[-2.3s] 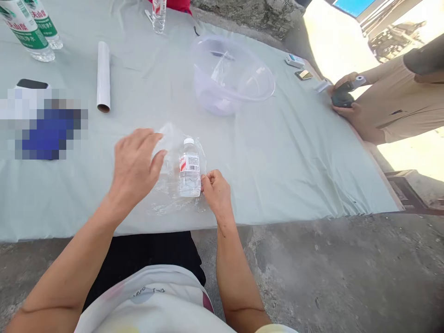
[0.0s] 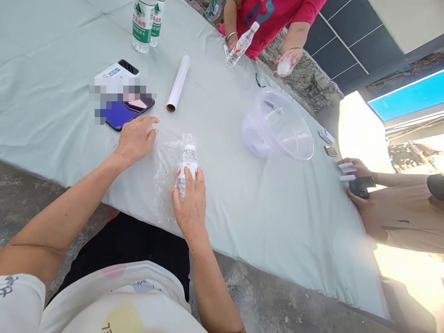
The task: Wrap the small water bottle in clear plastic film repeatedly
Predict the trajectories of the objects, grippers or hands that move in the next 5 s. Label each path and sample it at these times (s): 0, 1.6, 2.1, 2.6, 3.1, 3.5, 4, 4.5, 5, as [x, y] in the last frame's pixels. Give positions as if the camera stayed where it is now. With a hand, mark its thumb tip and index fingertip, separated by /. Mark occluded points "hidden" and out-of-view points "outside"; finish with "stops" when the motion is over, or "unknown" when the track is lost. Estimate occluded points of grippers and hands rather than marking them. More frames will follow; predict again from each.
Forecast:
small water bottle with red and white label: [187, 172] [212, 143] [239, 103] [264, 54] stops
small water bottle with red and white label: [241, 45] [241, 45] [241, 45] [226, 62] [208, 96] [197, 117] [190, 125] [182, 133] [182, 133]
sheet of clear plastic film: [170, 176] [208, 145] [237, 105] [264, 53] stops
sheet of clear plastic film: [285, 65] [285, 65] hidden hidden hidden [279, 111] [286, 122] [255, 144] [247, 160]
left hand: [155, 132]/[162, 125] [194, 127]/[202, 136] [205, 145]/[205, 129] [203, 143]/[201, 127] [201, 136]/[187, 112] [200, 135]/[186, 115] unknown
right hand: [178, 188]/[184, 169] [247, 125]/[239, 133] [253, 71]/[256, 78] [228, 48]/[233, 41] [210, 109]/[203, 105] [278, 109]/[273, 110] [296, 122]/[293, 116] [260, 173]/[253, 166] [245, 175]/[245, 173]

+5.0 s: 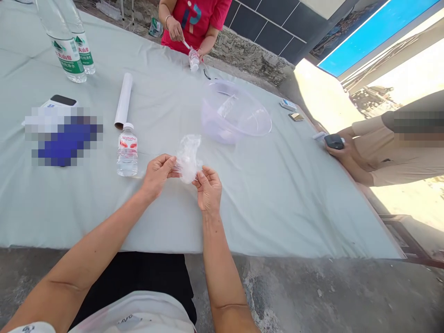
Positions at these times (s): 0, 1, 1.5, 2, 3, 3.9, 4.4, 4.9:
sheet of clear plastic film: [188, 158] [207, 170] [197, 188] [196, 188] [169, 176] [167, 196] [176, 195] [184, 194]
left hand: [178, 155]/[176, 166] [179, 160]/[174, 164] [196, 176]/[188, 180] [195, 181]/[184, 183] [145, 175]/[142, 177] [137, 185]/[133, 180] [210, 189]/[219, 197] [185, 173]/[193, 169]
right hand: [203, 172]/[206, 168] [221, 169]/[217, 174] [209, 170]/[204, 172] [197, 174]/[199, 176] [169, 187]/[169, 182] [176, 188]/[168, 186] unknown

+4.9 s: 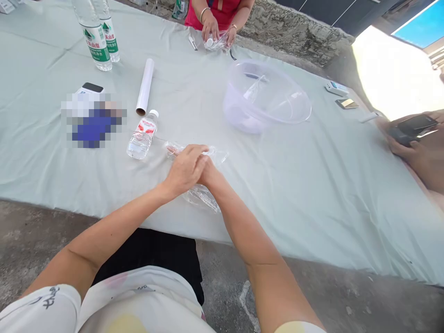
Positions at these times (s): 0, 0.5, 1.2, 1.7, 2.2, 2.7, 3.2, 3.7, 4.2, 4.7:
small water bottle with red and white label: [143, 135] [143, 135] [143, 135] [143, 135] [143, 135] [143, 135] [143, 135] [143, 135] [143, 135] [167, 125]
sheet of clear plastic film: [200, 180] [193, 172] [198, 175] [189, 164] [203, 158] [196, 162] [193, 181] [184, 180] [175, 178] [174, 171]
left hand: [202, 159]/[211, 155] [160, 179]/[156, 185] [187, 169]/[190, 169] [151, 205]/[156, 199] [194, 152]/[198, 153] [181, 158]/[189, 158] [188, 178]/[193, 171] [192, 183]/[193, 173] [192, 183]/[189, 164] [189, 181]/[184, 159]
right hand: [179, 166]/[174, 153] [188, 154]/[183, 146] [185, 157]/[177, 150] [163, 168]/[181, 148] [167, 173]/[175, 149] [209, 163]/[213, 153] [237, 188]/[236, 192] [179, 138]/[177, 140] [142, 111]/[158, 110] [171, 116]/[182, 106]

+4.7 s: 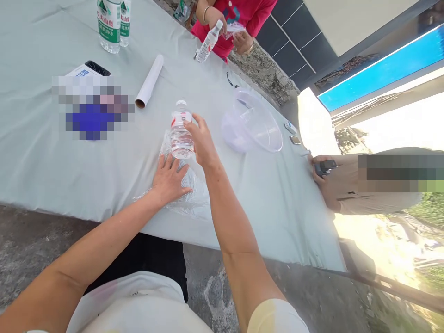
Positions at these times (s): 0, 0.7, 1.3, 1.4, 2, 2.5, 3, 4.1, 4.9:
small water bottle with red and white label: [182, 131] [208, 178] [209, 177] [209, 177] [209, 176] [200, 176] [190, 172] stops
sheet of clear plastic film: [182, 183] [182, 183] [190, 172] [192, 173] [184, 175] [181, 171] [171, 182] [169, 186] [171, 187]
left hand: [191, 188]/[187, 165] [190, 185]/[187, 164] [191, 179]/[186, 162] [189, 176]/[185, 161] [184, 153]/[181, 147] [213, 166]/[209, 163] [186, 161]/[180, 143] [174, 165]/[175, 153] [180, 145]/[183, 151]
right hand: [193, 125]/[198, 116] [207, 173]/[216, 163] [219, 192]/[216, 197] [220, 190]/[215, 194] [204, 192]/[199, 188] [195, 192]/[187, 193] [189, 197]/[183, 195] [190, 188]/[193, 173] [192, 187]/[191, 174]

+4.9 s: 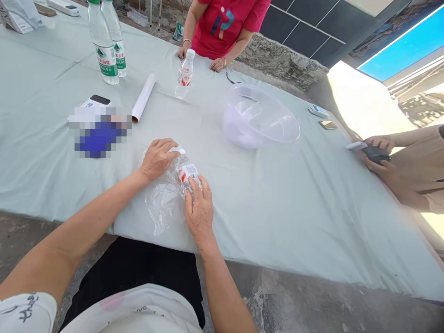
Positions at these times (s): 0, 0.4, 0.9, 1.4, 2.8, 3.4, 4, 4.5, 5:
small water bottle with red and white label: [188, 176] [188, 179] [183, 178] [184, 176] [169, 177] [139, 191] [147, 189] [188, 147] [208, 106]
sheet of clear plastic film: [166, 192] [169, 197] [166, 197] [168, 190] [162, 183] [138, 188] [147, 189] [188, 148] [208, 106]
left hand: [174, 151]/[180, 157] [168, 159]/[177, 157] [170, 169]/[175, 164] [174, 173]/[172, 165] [150, 165]/[154, 164] [135, 193]/[127, 177] [145, 196]/[136, 179] unknown
right hand: [189, 191]/[188, 179] [195, 183]/[200, 176] [182, 188]/[191, 176] [186, 190]/[189, 176] [166, 202]/[163, 188] [106, 270]/[111, 262] [160, 148]/[154, 156] [197, 109]/[200, 112] [216, 61]/[215, 64]

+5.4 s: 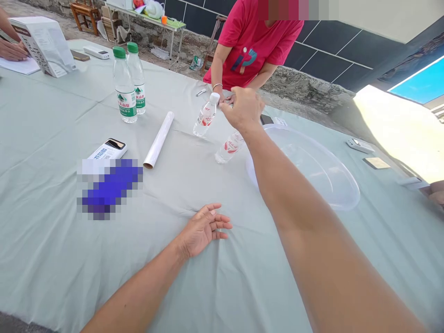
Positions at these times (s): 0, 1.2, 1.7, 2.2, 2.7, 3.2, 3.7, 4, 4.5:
small water bottle with red and white label: [206, 116] [202, 194] [189, 185] stops
sheet of clear plastic film: hidden [287, 165] [333, 189] [254, 269] [234, 266] [250, 246] [221, 250] [223, 254] [219, 260]
left hand: [217, 210]/[222, 207] [208, 213]/[196, 188] [202, 207]/[177, 177] [260, 273]/[252, 250] [239, 233]/[232, 228] [240, 258]/[226, 231] [179, 262]/[181, 240] [251, 282]/[265, 276] [190, 285]/[192, 242]
right hand: [224, 96]/[230, 100] [283, 168]/[286, 157] [380, 189]/[340, 182] [286, 252]/[277, 234] [257, 250]/[250, 253] [275, 237]/[271, 243] [260, 240]/[259, 245] [258, 242]/[257, 245] [301, 251]/[292, 247]

